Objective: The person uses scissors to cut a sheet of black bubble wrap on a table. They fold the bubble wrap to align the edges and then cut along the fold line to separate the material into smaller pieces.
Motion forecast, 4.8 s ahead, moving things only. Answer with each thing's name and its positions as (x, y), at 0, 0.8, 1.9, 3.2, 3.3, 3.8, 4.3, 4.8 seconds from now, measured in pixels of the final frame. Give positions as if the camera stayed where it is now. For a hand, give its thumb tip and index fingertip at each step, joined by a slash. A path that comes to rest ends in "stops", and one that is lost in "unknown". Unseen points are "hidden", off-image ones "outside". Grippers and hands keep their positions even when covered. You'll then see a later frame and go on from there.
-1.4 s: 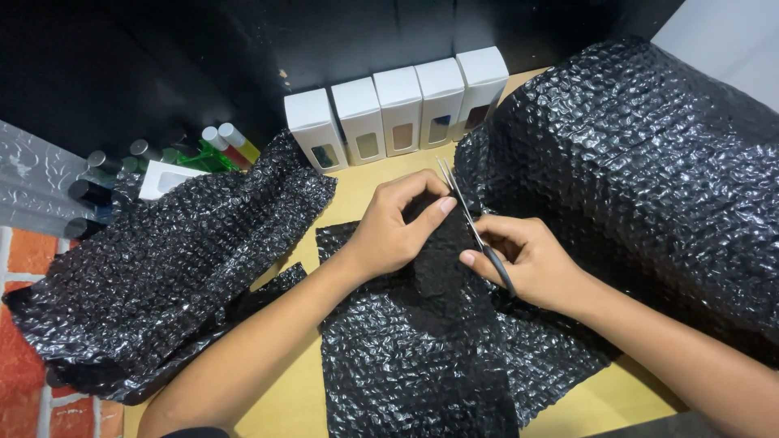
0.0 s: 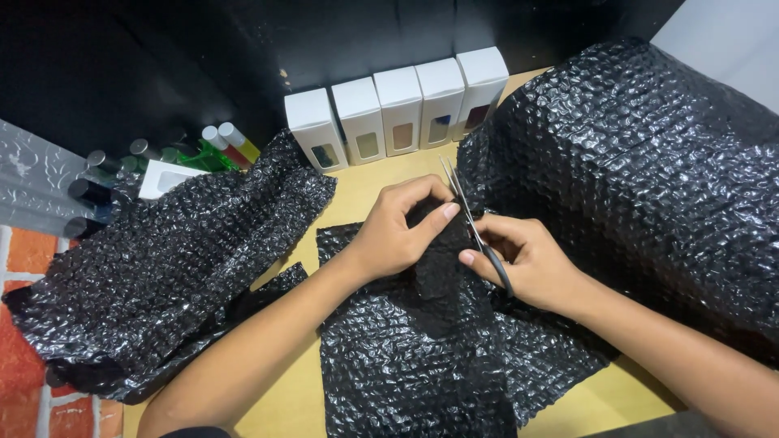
black-handled scissors: (473, 229) (474, 227) (498, 189) (519, 188) (516, 191) (477, 209) (491, 196) (483, 227)
rectangular piece of black bubble wrap: (411, 335) (411, 334) (404, 305) (465, 279) (459, 285) (393, 290) (402, 300) (390, 294)
left hand: (456, 205)/(454, 214) (459, 209)/(458, 216) (404, 152)/(398, 153) (388, 175)/(388, 174) (384, 175)/(385, 173) (355, 189)/(367, 171) (423, 265)/(402, 216) (420, 266)/(380, 217)
right hand: (465, 255)/(461, 246) (466, 254)/(462, 243) (482, 214)/(483, 191) (503, 215)/(504, 195) (500, 219)/(500, 200) (465, 246)/(463, 232) (474, 233)/(474, 202) (486, 272)/(485, 186)

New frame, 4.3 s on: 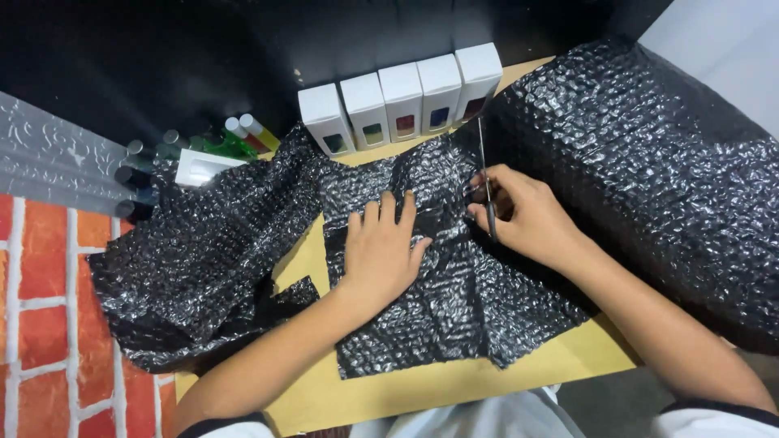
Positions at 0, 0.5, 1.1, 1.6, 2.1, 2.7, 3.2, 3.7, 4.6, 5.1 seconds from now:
black-handled scissors: (486, 180) (478, 207) (489, 228) (440, 221) (451, 227) (401, 239) (364, 278) stops
rectangular piece of black bubble wrap: (408, 268) (397, 263) (384, 273) (344, 239) (257, 216) (346, 204) (348, 215) (429, 233) (477, 263) (479, 275)
left hand: (427, 238)/(409, 194) (425, 239)/(389, 194) (391, 229)/(370, 188) (316, 228)/(312, 231) (210, 208)/(193, 228) (318, 186)/(334, 185) (337, 225)/(346, 200) (343, 160)/(382, 137) (445, 176)/(433, 163) (437, 189)/(437, 144)
right hand: (473, 211)/(474, 182) (482, 245)/(484, 168) (509, 261)/(476, 196) (459, 237)/(465, 221) (472, 260)/(437, 184) (421, 259)/(403, 220) (484, 239)/(496, 195) (480, 207)/(457, 189) (498, 237)/(510, 187) (470, 206)/(465, 141)

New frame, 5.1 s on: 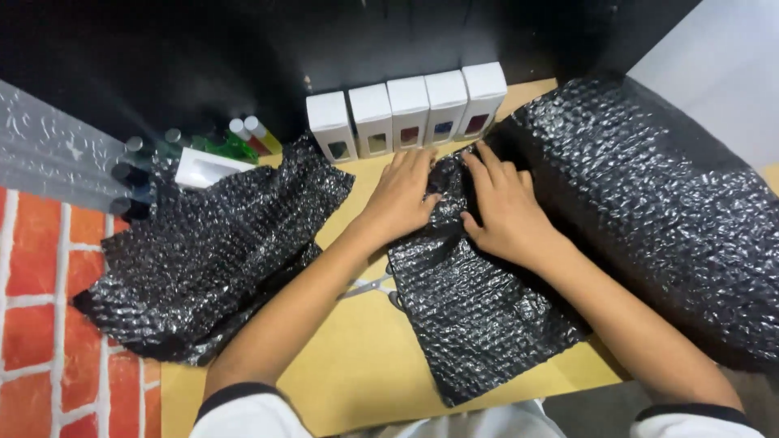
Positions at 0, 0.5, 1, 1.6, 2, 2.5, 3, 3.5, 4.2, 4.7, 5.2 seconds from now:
rectangular piece of black bubble wrap: (475, 286) (446, 292) (377, 308) (433, 278) (440, 267) (440, 277) (439, 283) (439, 285) (433, 285) (442, 270) (455, 277)
roll of black bubble wrap: (657, 217) (641, 220) (619, 231) (660, 216) (654, 197) (637, 189) (624, 183) (632, 186) (641, 189) (647, 189) (679, 200)
left hand: (436, 200)/(438, 156) (405, 201)/(408, 182) (351, 217)/(344, 205) (418, 187)/(405, 179) (411, 191)/(408, 172) (414, 180)/(404, 185) (409, 181)/(411, 182) (407, 182)/(404, 177) (406, 180)/(404, 182) (378, 167)/(382, 173) (380, 173)/(385, 177)
right hand: (467, 218)/(466, 155) (443, 195)/(454, 177) (416, 207)/(435, 185) (442, 194)/(443, 145) (449, 164)/(440, 138) (417, 196)/(413, 172) (416, 185)/(414, 154) (427, 185)/(432, 179) (424, 185)/(431, 173) (459, 164)/(449, 132) (476, 178)/(477, 127)

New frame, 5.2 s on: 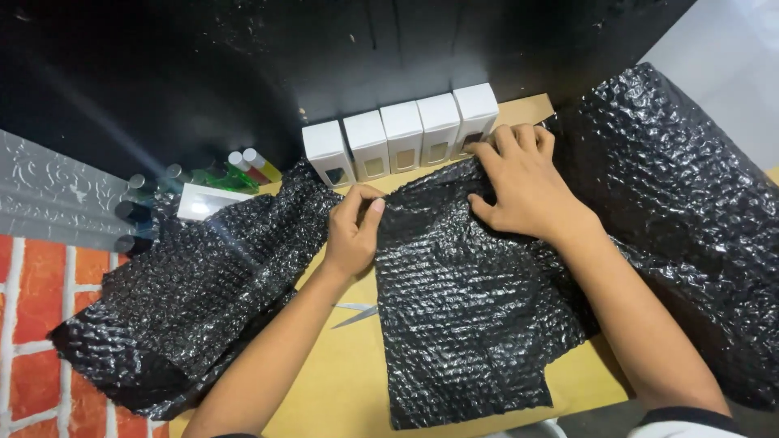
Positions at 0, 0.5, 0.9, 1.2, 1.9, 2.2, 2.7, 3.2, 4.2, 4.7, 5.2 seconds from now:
rectangular piece of black bubble wrap: (460, 302) (451, 297) (450, 277) (446, 283) (439, 290) (455, 278) (457, 282) (457, 285) (450, 278) stops
roll of black bubble wrap: (679, 225) (695, 235) (679, 208) (688, 220) (687, 229) (695, 227) (697, 231) (697, 228) (707, 223) stops
left hand: (379, 201)/(384, 205) (374, 194)/(376, 200) (379, 195)/(383, 200) (376, 190)/(381, 196) (369, 188)/(374, 189) (369, 188)/(374, 189) (359, 188)/(365, 190) (357, 190)/(365, 195) (349, 189)/(357, 191) stops
right hand: (475, 201)/(473, 151) (470, 197)/(481, 177) (489, 193)/(491, 178) (499, 180)/(506, 166) (501, 182)/(503, 171) (496, 161)/(500, 154) (505, 159)/(507, 147) (505, 167)/(510, 140) (512, 148)/(508, 141) stops

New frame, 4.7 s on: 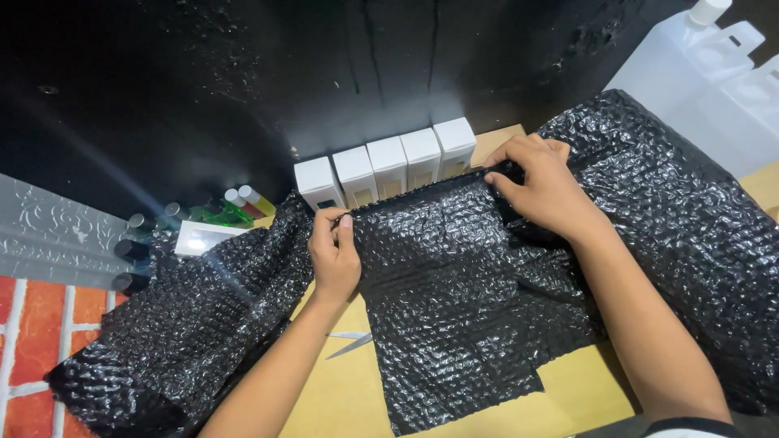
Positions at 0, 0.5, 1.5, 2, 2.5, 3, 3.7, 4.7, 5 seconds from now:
rectangular piece of black bubble wrap: (441, 302) (440, 300) (437, 300) (445, 302) (446, 308) (442, 327) (432, 326) (451, 338) (420, 320)
roll of black bubble wrap: (672, 237) (670, 238) (667, 240) (670, 240) (675, 241) (656, 247) (627, 253) (714, 240) (691, 278)
left hand: (341, 217)/(350, 218) (342, 218)/(351, 219) (337, 217)/(348, 220) (391, 213)/(383, 192) (425, 198)/(422, 200) (404, 213)/(400, 218) (381, 220)/(377, 214) (417, 227)/(410, 230) (374, 210)/(371, 212)
right hand: (490, 178)/(486, 169) (491, 174)/(486, 167) (485, 170)/(483, 167) (484, 174)/(483, 169) (479, 178)/(478, 173) (465, 252)/(460, 246) (473, 237)/(456, 228) (611, 217)/(626, 167) (518, 279)/(543, 216)

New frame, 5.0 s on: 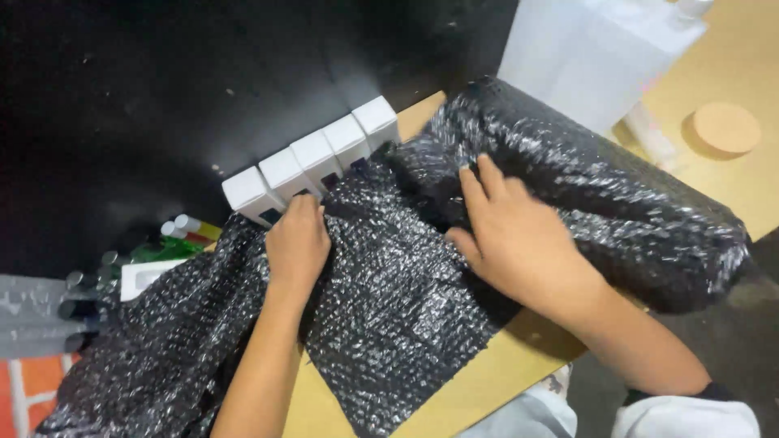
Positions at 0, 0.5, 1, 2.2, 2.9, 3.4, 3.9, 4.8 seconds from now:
rectangular piece of black bubble wrap: (389, 304) (389, 309) (386, 305) (421, 269) (410, 288) (399, 294) (393, 303) (376, 308)
roll of black bubble wrap: (602, 195) (557, 188) (515, 175) (579, 138) (595, 136) (602, 141) (603, 155) (581, 136)
left hand: (317, 210)/(316, 212) (320, 230)/(329, 206) (314, 224)/(325, 203) (355, 189)/(365, 181) (347, 205)/(350, 200) (347, 205)/(344, 206) (345, 208)/(340, 210) (332, 219)/(332, 217)
right hand: (460, 238)/(468, 173) (498, 192)/(518, 139) (417, 266)/(407, 227) (472, 145)/(469, 121) (477, 129)/(468, 123) (473, 129)/(464, 122) (464, 137)/(458, 128) (416, 207)/(408, 185)

